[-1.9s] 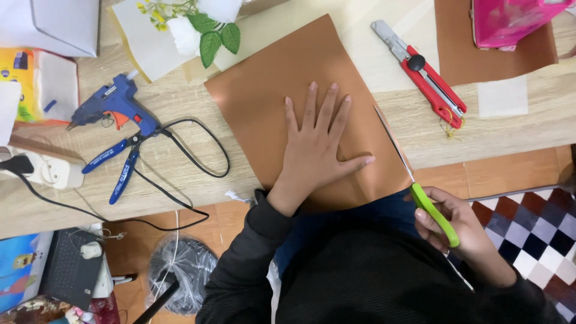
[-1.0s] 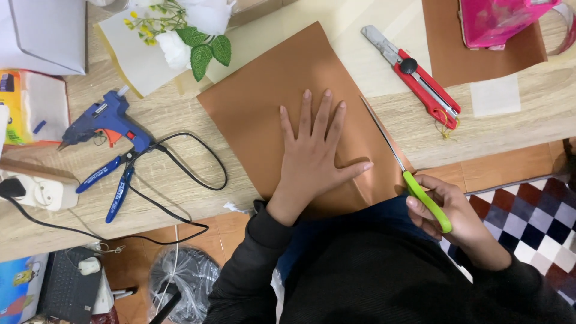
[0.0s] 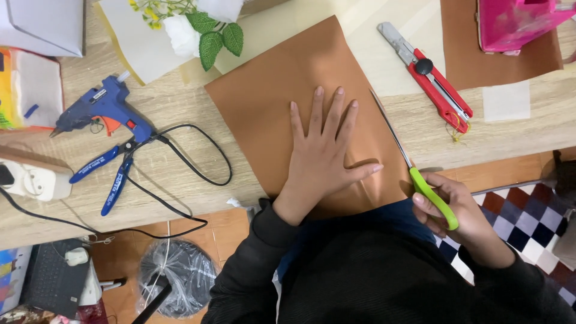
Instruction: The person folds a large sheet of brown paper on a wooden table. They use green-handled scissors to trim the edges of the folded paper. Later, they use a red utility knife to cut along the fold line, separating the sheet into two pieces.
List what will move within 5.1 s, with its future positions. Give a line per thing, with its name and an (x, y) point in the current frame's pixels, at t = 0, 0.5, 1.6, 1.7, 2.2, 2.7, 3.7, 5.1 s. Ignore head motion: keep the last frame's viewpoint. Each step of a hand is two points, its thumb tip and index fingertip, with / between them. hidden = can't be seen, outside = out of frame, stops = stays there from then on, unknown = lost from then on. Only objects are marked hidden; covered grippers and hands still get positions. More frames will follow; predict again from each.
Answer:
folded brown paper sheet: (306, 117) (319, 152) (319, 147) (320, 147) (318, 145) (319, 144) (317, 149) (333, 181)
green-handled scissors: (414, 171) (417, 195) (413, 184) (411, 182) (411, 180) (411, 182) (403, 170) (410, 190)
left hand: (383, 166)/(355, 102) (388, 182)/(364, 129) (363, 130)/(342, 72) (362, 129)/(341, 72) (363, 130)/(340, 72) (363, 130)/(340, 72) (363, 133)/(341, 74) (378, 170)/(354, 108)
right hand: (413, 198)/(404, 190) (415, 222)/(405, 206) (412, 211)/(403, 194) (412, 209)/(402, 188) (412, 207)/(403, 187) (410, 210)/(398, 190) (402, 199)/(398, 194) (409, 216)/(401, 208)

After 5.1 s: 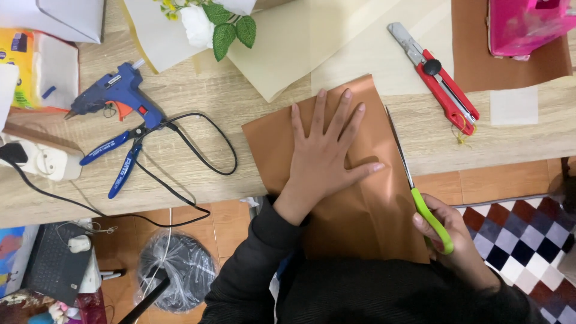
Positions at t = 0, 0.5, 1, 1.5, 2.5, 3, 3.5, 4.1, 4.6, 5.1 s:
folded brown paper sheet: (338, 176) (338, 174) (338, 173) (341, 181) (341, 183) (340, 183) (340, 182) (341, 183) (341, 184) (342, 188)
green-handled scissors: (415, 190) (414, 190) (412, 179) (412, 186) (409, 177) (407, 169) (405, 165) (403, 161) (402, 158) (406, 142)
left hand: (384, 167)/(363, 104) (386, 166)/(365, 103) (385, 167)/(364, 103) (387, 176)/(369, 115) (388, 181)/(371, 117) (389, 181)/(370, 118) (389, 182)/(371, 118) (388, 181)/(371, 118) stops
right hand: (413, 216)/(405, 209) (412, 218)/(404, 203) (410, 206)/(404, 198) (410, 214)/(403, 202) (405, 202)/(399, 194) (403, 194)/(405, 196) (401, 190)/(396, 185) (397, 187)/(391, 182) (397, 183)/(391, 179) (403, 169)/(396, 163)

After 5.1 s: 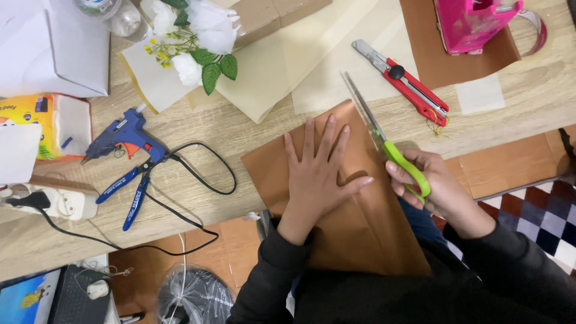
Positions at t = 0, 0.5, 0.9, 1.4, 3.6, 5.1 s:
folded brown paper sheet: (335, 193) (307, 154) (309, 154) (310, 157) (310, 153) (292, 142)
green-handled scissors: (385, 142) (417, 77) (413, 140) (476, 64) (441, 66) (441, 66)
left hand: (373, 179)/(347, 127) (343, 141)/(313, 95) (344, 143)/(320, 104) (384, 268)/(386, 264) (278, 217)/(270, 207) (197, 157)/(191, 148)
right hand: (388, 167)/(382, 163) (400, 118)/(420, 97) (399, 164)/(424, 140) (484, 101)/(504, 68) (527, 40)/(521, 65) (333, 154)/(335, 101)

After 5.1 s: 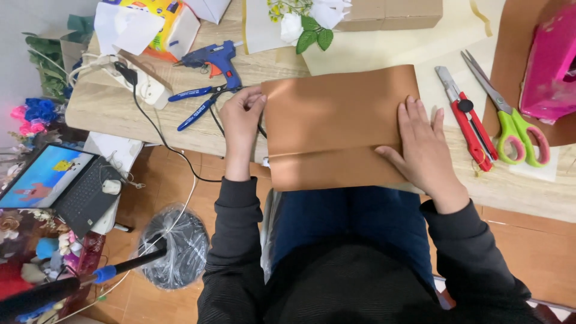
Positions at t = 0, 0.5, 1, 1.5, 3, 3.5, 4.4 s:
red utility knife: (468, 119) (468, 119) (468, 119) (464, 110) (445, 231) (441, 228) (419, 219)
left hand: (264, 98)/(264, 89) (441, 123)/(421, 91) (427, 114)/(416, 79) (433, 175)/(431, 126) (415, 186)/(418, 143) (415, 187)/(417, 142) (435, 185)/(425, 149)
right hand: (377, 146)/(401, 103) (377, 152)/(394, 113) (390, 195)/(413, 150) (457, 126)/(480, 114) (439, 259)/(447, 216) (437, 257)/(442, 220) (406, 230)/(428, 191)

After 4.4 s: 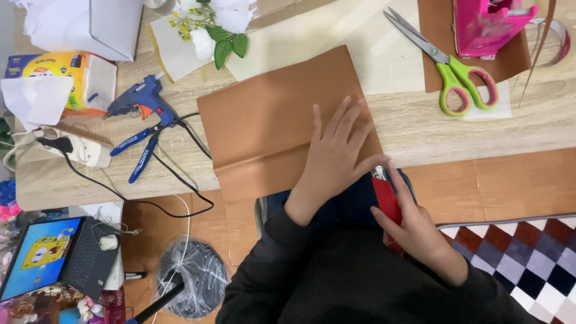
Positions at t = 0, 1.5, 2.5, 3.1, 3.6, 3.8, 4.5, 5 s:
folded brown paper sheet: (290, 126) (289, 125) (289, 131) (289, 132) (288, 133) (288, 132) (287, 133) (290, 139)
red utility knife: (386, 198) (397, 192) (397, 202) (398, 202) (397, 203) (397, 203) (396, 201) (393, 197)
left hand: (388, 162)/(370, 127) (384, 127)/(362, 89) (376, 132)/(365, 99) (376, 132)/(364, 98) (374, 134)/(363, 100) (375, 134)/(365, 100) (375, 135)/(365, 101) (372, 142)/(368, 109)
right hand: (376, 214)/(388, 167) (391, 209)/(393, 174) (392, 221)/(395, 188) (392, 220)/(394, 185) (396, 217)/(396, 189) (392, 217)/(394, 188) (393, 216)/(396, 183) (387, 216)/(391, 179)

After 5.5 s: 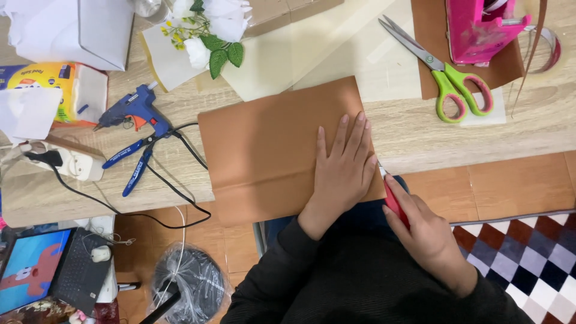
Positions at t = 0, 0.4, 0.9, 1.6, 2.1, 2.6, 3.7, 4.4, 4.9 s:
folded brown paper sheet: (290, 150) (290, 154) (290, 164) (289, 159) (293, 169) (297, 182) (297, 182) (295, 178) (293, 178)
red utility knife: (393, 195) (391, 192) (392, 199) (387, 184) (391, 192) (393, 192) (392, 181) (389, 188) (388, 182)
left hand: (375, 155)/(369, 122) (377, 161)/(371, 128) (361, 142)/(367, 131) (367, 147)/(366, 118) (385, 171)/(371, 131) (392, 187)/(377, 144) (392, 190)/(377, 143) (373, 154)/(373, 123) (382, 163)/(374, 126)
right hand: (386, 214)/(390, 178) (386, 208)/(389, 173) (388, 219)/(391, 184) (384, 201)/(386, 165) (385, 209)/(388, 172) (388, 209)/(391, 174) (386, 195)/(388, 162) (384, 206)/(390, 171) (382, 195)/(388, 163)

